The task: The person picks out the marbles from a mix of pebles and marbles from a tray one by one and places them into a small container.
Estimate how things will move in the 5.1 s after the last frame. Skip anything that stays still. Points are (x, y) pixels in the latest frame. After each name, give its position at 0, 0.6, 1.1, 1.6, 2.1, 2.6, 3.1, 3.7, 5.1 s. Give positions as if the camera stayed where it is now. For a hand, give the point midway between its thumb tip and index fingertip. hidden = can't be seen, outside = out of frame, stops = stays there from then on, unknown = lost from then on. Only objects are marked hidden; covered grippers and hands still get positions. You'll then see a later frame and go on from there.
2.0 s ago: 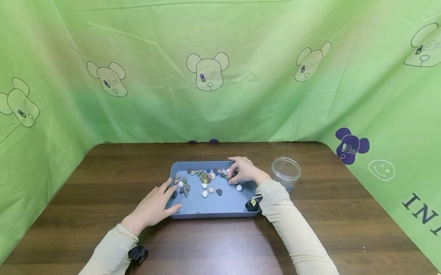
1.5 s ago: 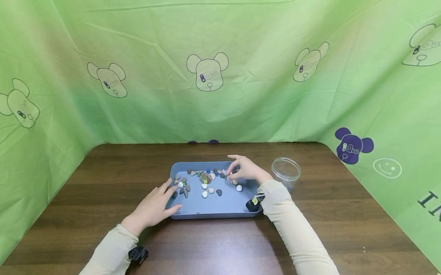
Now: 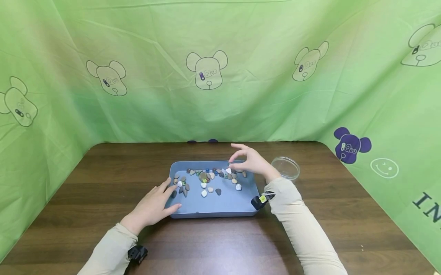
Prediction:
pale blue glass marble: (229, 163) (233, 162) (237, 160) (248, 158) (260, 157) (271, 157) (277, 159) (278, 161) hidden
right hand: (242, 166) (245, 164) (250, 163) (260, 160) (272, 159) (282, 158) (288, 160) (290, 162) (275, 155)

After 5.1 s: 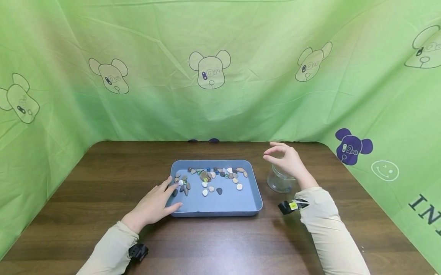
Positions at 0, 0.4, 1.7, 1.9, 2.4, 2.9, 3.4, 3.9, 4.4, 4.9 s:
green glass marble: (227, 176) (227, 176) (227, 176) (227, 176) (227, 176) (227, 176) (227, 176) (226, 175) (224, 171) (225, 167)
right hand: (276, 156) (265, 156) (242, 159) (242, 160) (239, 165) (239, 171) (239, 175) (239, 177) (238, 173) (238, 168)

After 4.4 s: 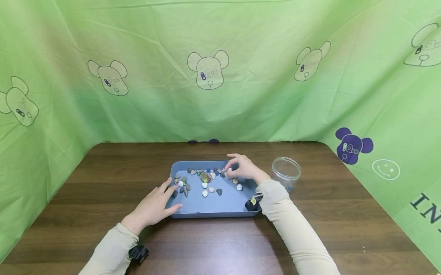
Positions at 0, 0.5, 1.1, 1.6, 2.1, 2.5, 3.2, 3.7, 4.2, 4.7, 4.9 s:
green glass marble: (224, 171) (225, 167) (226, 162) (226, 160) (229, 158) (235, 156) (254, 155) (266, 154) (275, 156) (280, 158) (280, 158)
right hand: (238, 174) (238, 169) (238, 163) (238, 161) (241, 159) (247, 157) (266, 155) (279, 155) (287, 156) (292, 158) (293, 159)

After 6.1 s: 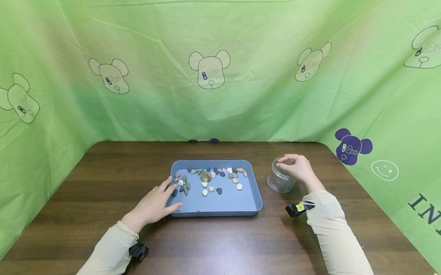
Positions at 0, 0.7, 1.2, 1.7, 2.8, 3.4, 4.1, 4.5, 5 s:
right hand: (291, 163) (274, 155) (255, 156) (243, 158) (229, 165) (228, 171) (229, 173) (228, 172) (227, 167)

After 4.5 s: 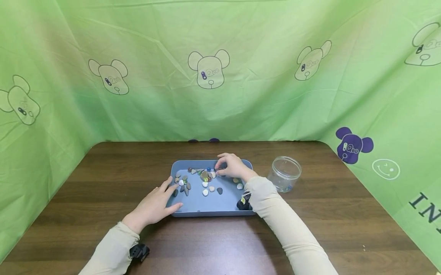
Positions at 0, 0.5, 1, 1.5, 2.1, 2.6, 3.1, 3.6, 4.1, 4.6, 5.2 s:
dark blue glass marble: (216, 170) (215, 166) (217, 161) (220, 159) (228, 157) (237, 156) (247, 155) (261, 154) (272, 156) (279, 158) (280, 159)
right hand: (228, 172) (227, 167) (229, 163) (232, 160) (240, 158) (249, 157) (259, 157) (272, 155) (283, 158) (290, 160) (291, 161)

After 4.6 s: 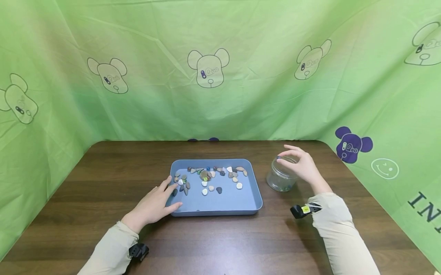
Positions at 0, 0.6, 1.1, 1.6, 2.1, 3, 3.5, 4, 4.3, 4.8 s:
right hand: (290, 159) (291, 161) (291, 161) (291, 162) (287, 154) (261, 154) (245, 156) (234, 159) (229, 162) (222, 167)

